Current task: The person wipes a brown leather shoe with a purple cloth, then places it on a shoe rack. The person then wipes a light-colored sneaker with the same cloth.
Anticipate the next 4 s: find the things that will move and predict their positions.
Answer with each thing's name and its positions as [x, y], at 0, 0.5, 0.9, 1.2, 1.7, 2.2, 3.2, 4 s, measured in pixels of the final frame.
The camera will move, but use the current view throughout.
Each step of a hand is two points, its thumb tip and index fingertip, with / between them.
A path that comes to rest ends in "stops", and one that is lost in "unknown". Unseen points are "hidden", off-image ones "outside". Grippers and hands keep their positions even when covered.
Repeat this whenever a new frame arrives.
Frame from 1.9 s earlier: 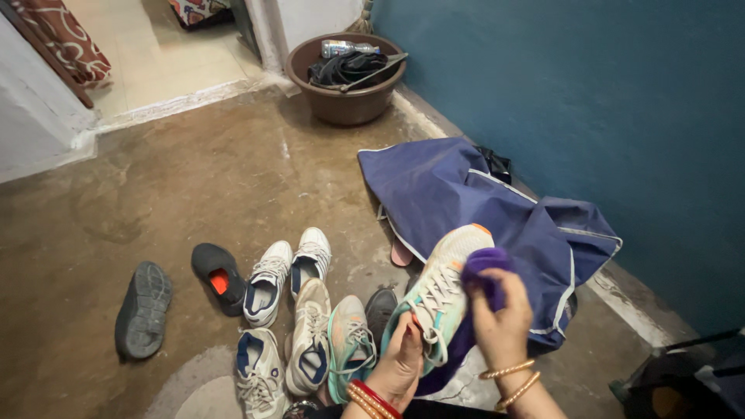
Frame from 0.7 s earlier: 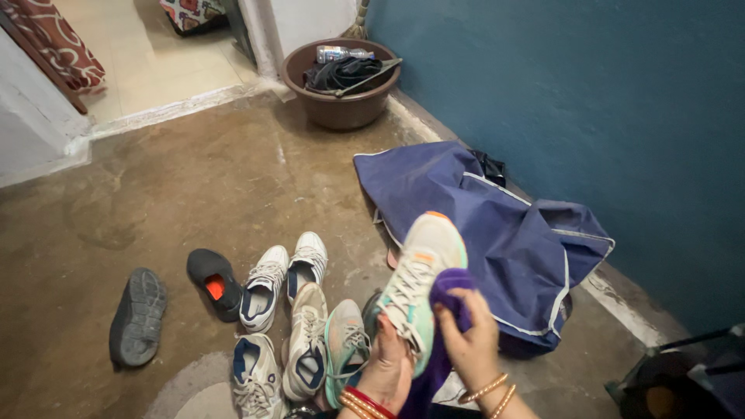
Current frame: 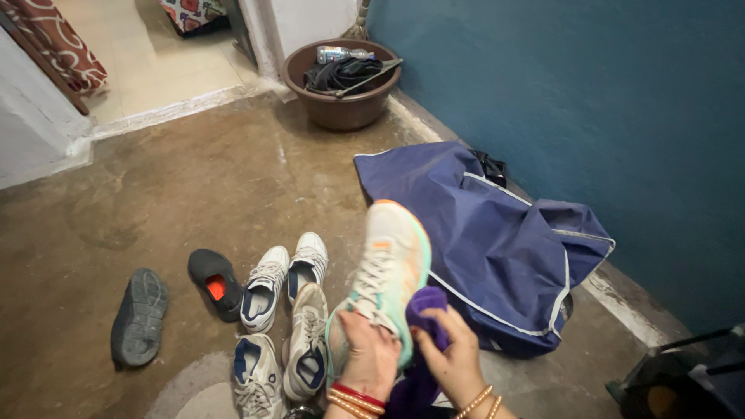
cream and mint sneaker with orange trim: [384, 279] [413, 283] [420, 289] [395, 280] [402, 279] [420, 290] [417, 288] [386, 273]
purple cloth: [424, 332] [444, 316] [454, 307] [425, 328] [435, 320] [453, 316] [460, 314] [428, 334]
left hand: [335, 310]/[373, 287] [363, 321]/[401, 280] [377, 317]/[406, 288] [352, 316]/[390, 282] [355, 313]/[394, 283] [377, 311]/[412, 289] [367, 314]/[405, 289] [332, 325]/[368, 282]
right hand: [417, 329]/[424, 313] [437, 306]/[445, 294] [443, 303]/[451, 293] [420, 323]/[427, 310] [430, 312]/[437, 299] [449, 304]/[458, 296] [449, 303]/[457, 295] [424, 324]/[430, 312]

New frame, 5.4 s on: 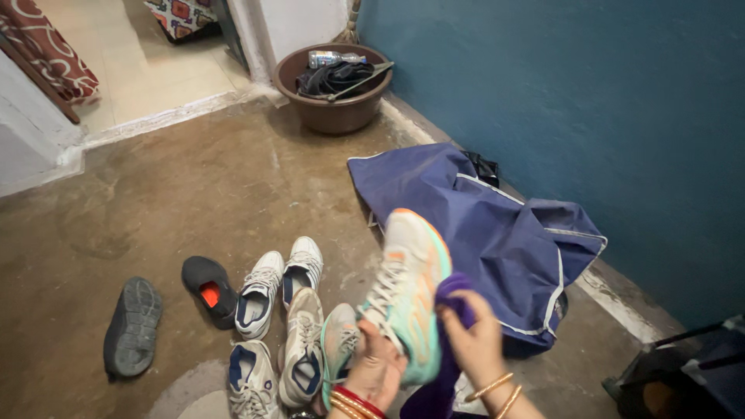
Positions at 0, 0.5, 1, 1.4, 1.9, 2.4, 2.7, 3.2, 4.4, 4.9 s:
cream and mint sneaker with orange trim: [407, 291] [372, 273] [373, 313] [369, 295] [394, 285] [383, 287] [394, 283] [402, 286] [377, 302] [383, 303]
purple cloth: [452, 312] [428, 336] [438, 344] [424, 325] [446, 332] [442, 333] [446, 331] [448, 330] [419, 332] [401, 351]
left hand: [360, 325]/[391, 302] [349, 315]/[367, 291] [418, 340]/[396, 335] [406, 327]/[401, 317] [422, 342]/[411, 341] [412, 330]/[399, 333] [418, 333]/[406, 335] [426, 345]/[412, 343] [382, 310]/[385, 295] [372, 306]/[385, 297]
right hand: [443, 307]/[449, 295] [420, 336]/[432, 321] [436, 326]/[442, 315] [423, 332]/[423, 315] [435, 318]/[444, 313] [434, 334]/[442, 323] [439, 329]/[448, 320] [442, 330]/[450, 319] [416, 338]/[418, 321] [394, 364]/[398, 345]

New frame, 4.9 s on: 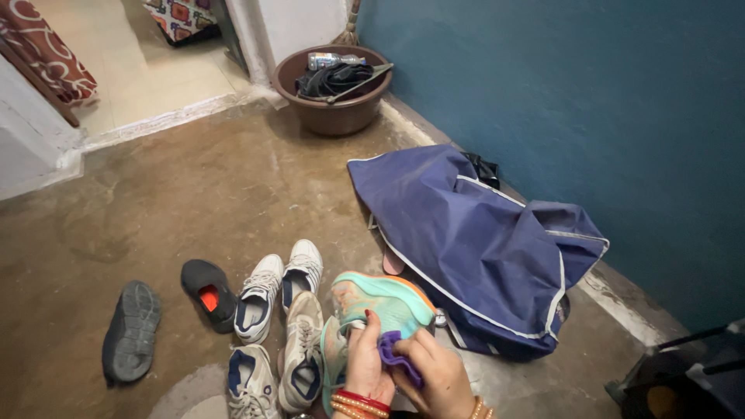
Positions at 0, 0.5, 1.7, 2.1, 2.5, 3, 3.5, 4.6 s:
cream and mint sneaker with orange trim: [380, 306] [379, 319] [390, 306] [414, 321] [409, 317] [401, 309] [393, 309] [411, 314]
purple cloth: [398, 355] [445, 319] [404, 345] [451, 321] [447, 325] [435, 345] [431, 350] [448, 335]
left hand: [369, 309]/[382, 300] [434, 339]/[425, 332] [343, 315]/[392, 301] [388, 321]/[409, 312] [392, 325]/[414, 310] [375, 326]/[399, 306] [355, 319]/[398, 310] [393, 325]/[419, 314]
right hand: [391, 369]/[395, 349] [447, 302]/[451, 297] [401, 355]/[405, 339] [449, 307]/[453, 295] [446, 311]/[450, 299] [434, 321]/[438, 316] [427, 325]/[435, 320] [447, 308]/[451, 299]

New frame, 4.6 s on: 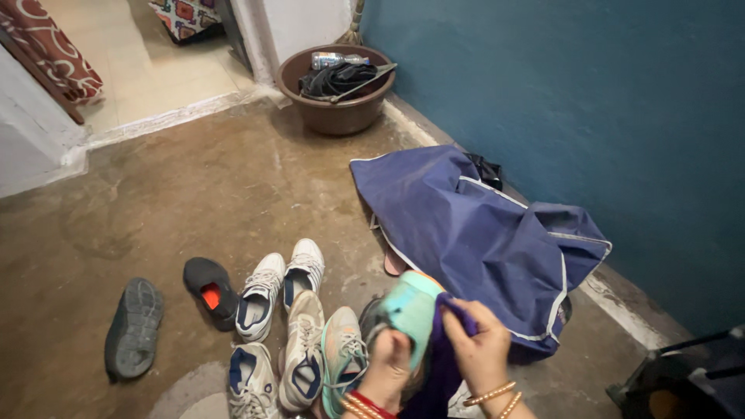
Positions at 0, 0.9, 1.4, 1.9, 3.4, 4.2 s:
cream and mint sneaker with orange trim: [410, 317] [383, 311] [401, 330] [382, 308] [378, 306] [376, 307]
purple cloth: [447, 338] [436, 351] [442, 355] [413, 330] [448, 332] [459, 338]
left hand: [392, 327]/[418, 316] [338, 319]/[372, 282] [396, 332]/[390, 326] [389, 315]/[384, 298] [365, 305]/[365, 288] [349, 302]/[340, 289]
right hand: [445, 310]/[450, 301] [425, 329]/[430, 318] [425, 334]/[432, 324] [409, 341]/[405, 314] [444, 322]/[446, 307] [443, 328]/[465, 299]

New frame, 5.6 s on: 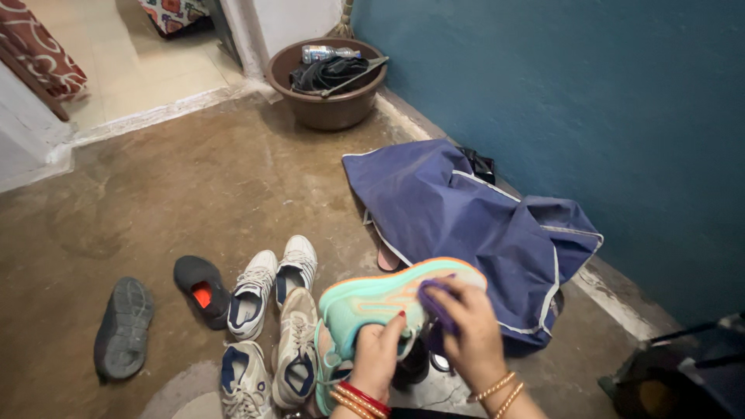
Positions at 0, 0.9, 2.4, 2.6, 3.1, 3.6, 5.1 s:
cream and mint sneaker with orange trim: [393, 305] [407, 308] [396, 313] [393, 321] [392, 322] [392, 320] [411, 289]
purple cloth: [438, 310] [467, 305] [466, 306] [456, 310] [450, 308] [451, 308] [462, 324]
left hand: [400, 317]/[412, 335] [382, 311]/[402, 311] [433, 341]/[423, 365] [437, 349]/[428, 370] [438, 351]/[434, 358] [437, 353]/[434, 365] [356, 298]/[383, 295]
right hand: [450, 321]/[433, 288] [483, 307]/[475, 264] [484, 302]/[466, 278] [464, 304]/[449, 287] [456, 311]/[440, 293] [458, 309]/[444, 289] [487, 285]/[486, 271]

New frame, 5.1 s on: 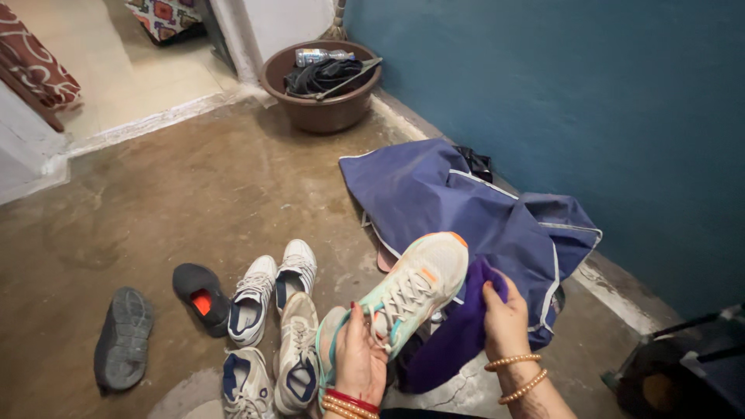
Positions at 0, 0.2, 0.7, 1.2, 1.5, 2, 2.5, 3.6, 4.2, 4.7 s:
cream and mint sneaker with orange trim: [410, 291] [413, 297] [407, 313] [404, 315] [386, 296] [383, 293] [381, 287] [430, 278] [416, 348] [414, 342]
purple cloth: [463, 324] [471, 297] [424, 308] [424, 319] [410, 350] [441, 327] [439, 361] [445, 377] hidden hidden
cream and mint sneaker with orange trim: [329, 354] [329, 354] [329, 354] [329, 354] [329, 354] [329, 354] [329, 354] [329, 354] [333, 355] [344, 363]
left hand: [354, 302]/[382, 298] [361, 306]/[388, 298] [370, 312]/[412, 302] [394, 320]/[415, 313] [352, 321]/[402, 313] [350, 326]/[396, 302] [298, 314]/[368, 292] [395, 327]/[399, 315] [349, 339]/[350, 344] outside
right hand: [487, 284]/[486, 270] [478, 284]/[486, 251] [426, 338]/[405, 288] [427, 332]/[405, 295] [434, 343]/[405, 317] [416, 344]/[392, 327] [424, 315]/[421, 317] [439, 313]/[444, 309] [436, 363]/[441, 359] [430, 361]/[434, 329]

